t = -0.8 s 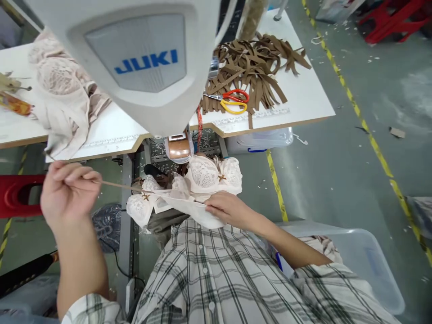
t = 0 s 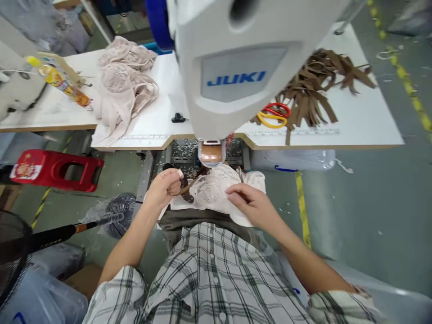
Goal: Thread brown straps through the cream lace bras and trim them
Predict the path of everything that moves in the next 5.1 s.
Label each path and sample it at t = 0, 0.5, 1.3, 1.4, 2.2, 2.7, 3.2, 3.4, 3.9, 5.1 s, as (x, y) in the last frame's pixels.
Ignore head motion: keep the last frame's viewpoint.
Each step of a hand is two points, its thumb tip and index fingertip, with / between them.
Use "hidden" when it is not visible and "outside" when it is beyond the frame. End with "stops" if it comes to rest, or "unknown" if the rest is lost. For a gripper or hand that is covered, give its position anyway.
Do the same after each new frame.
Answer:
cream lace bra: (219, 191) (221, 191) (227, 186) (226, 183) (222, 183) (225, 183) (229, 182) (229, 182) (232, 180) (221, 186)
brown strap: (185, 187) (215, 178) (218, 188) (221, 199) (221, 172) (224, 175) (226, 173) (225, 174) (230, 175) hidden
left hand: (181, 173)/(181, 179) (214, 194)/(213, 189) (215, 197)/(216, 202) (218, 205)/(216, 214) (215, 189)/(213, 187) (219, 196)/(217, 201) (223, 196)/(220, 195) (219, 191)/(217, 194) (226, 195)/(224, 196) (166, 195)/(179, 161)
right hand: (230, 195)/(227, 193) (227, 183)/(227, 186) (221, 201)/(222, 193) (220, 209)/(220, 202) (221, 192)/(214, 190) (224, 194)/(224, 199) (225, 197)/(228, 202) (229, 193)/(224, 194) (233, 196)/(235, 191) (228, 178)/(225, 179)

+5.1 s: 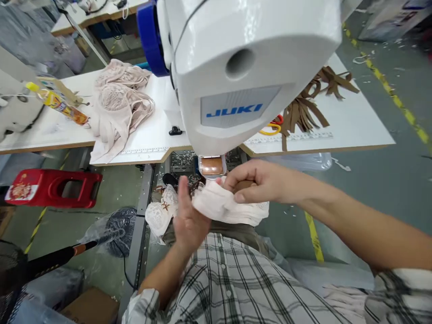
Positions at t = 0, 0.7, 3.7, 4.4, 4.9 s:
cream lace bra: (226, 203) (227, 186) (230, 182) (221, 184) (230, 199)
left hand: (170, 217)/(181, 178) (206, 192)/(214, 173) (220, 182)/(211, 161) (218, 187)/(199, 155) (230, 228)/(218, 192)
right hand: (232, 196)/(229, 197) (221, 168)/(231, 171) unknown

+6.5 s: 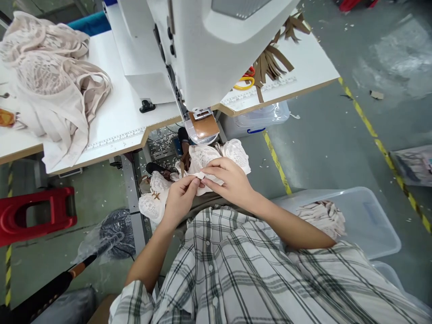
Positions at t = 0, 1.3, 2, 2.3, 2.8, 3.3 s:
red and yellow scissors: (244, 79) (269, 84) (219, 186) (222, 188) (222, 189) (225, 186)
left hand: (198, 180)/(204, 186) (188, 168)/(192, 175) (191, 175)/(195, 182) (192, 180)/(195, 186) (192, 175)/(194, 183) (189, 174)/(192, 184)
right hand: (204, 179)/(200, 172) (264, 74)/(272, 67) (221, 191)/(216, 180) (224, 193)/(217, 182) (226, 197)/(217, 182) (228, 191)/(220, 181)

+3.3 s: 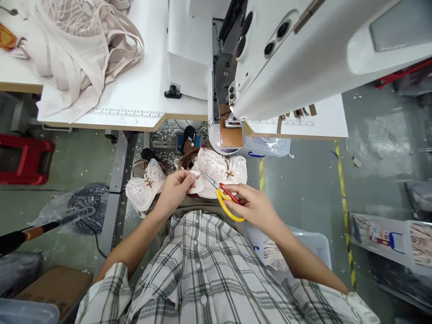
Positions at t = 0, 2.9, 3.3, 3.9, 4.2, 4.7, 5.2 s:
cream lace bra: (217, 171) (239, 158) (244, 155) (251, 156) (250, 156) (256, 157) (261, 171)
red and yellow scissors: (226, 197) hidden (294, 92) stops
brown strap: hidden hidden (246, 131) (250, 125) (250, 124) (256, 122) (266, 142)
left hand: (197, 174)/(195, 184) (231, 162)/(222, 135) (230, 165)/(222, 135) (233, 164)/(229, 134) (230, 164)/(226, 134) (232, 163)/(220, 118) (257, 208)/(249, 171)

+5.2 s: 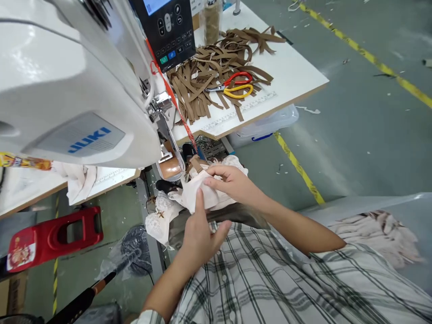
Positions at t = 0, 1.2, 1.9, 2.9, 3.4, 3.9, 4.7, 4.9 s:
cream lace bra: (209, 187) (210, 195) (221, 183) hidden hidden (207, 201) (213, 192) (209, 190)
brown strap: (196, 165) (191, 185) hidden hidden hidden hidden hidden hidden
brown strap: hidden hidden (260, 132) hidden hidden (259, 160) (231, 173) (231, 176)
right hand: (203, 180)/(202, 184) (200, 197)/(198, 206) (293, 151)/(304, 155) unknown

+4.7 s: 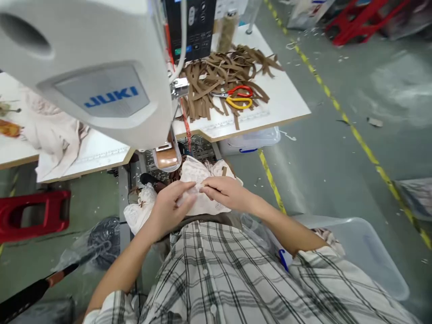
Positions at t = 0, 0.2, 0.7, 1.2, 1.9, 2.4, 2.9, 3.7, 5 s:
cream lace bra: (204, 187) (200, 184) (197, 190) (203, 183) (198, 181) (194, 186) (194, 183) (192, 191) (184, 178)
brown strap: (223, 172) (223, 174) (214, 189) (208, 176) (203, 175) (200, 179) (199, 184) (188, 173) hidden
left hand: (191, 194)/(195, 186) (192, 195)/(196, 194) (184, 193)/(189, 189) (181, 201)/(186, 202) (181, 190)/(183, 191) (178, 191)/(181, 190) (183, 191)/(183, 191) (173, 178)/(174, 181) (159, 174)/(167, 160)
right hand: (203, 189)/(208, 197) (196, 196)/(203, 203) (200, 184)/(200, 186) (192, 209)/(190, 213) (186, 196)/(182, 201) (189, 179)/(189, 185) (189, 190)/(188, 194) (180, 174)/(182, 178) (178, 160)/(170, 150)

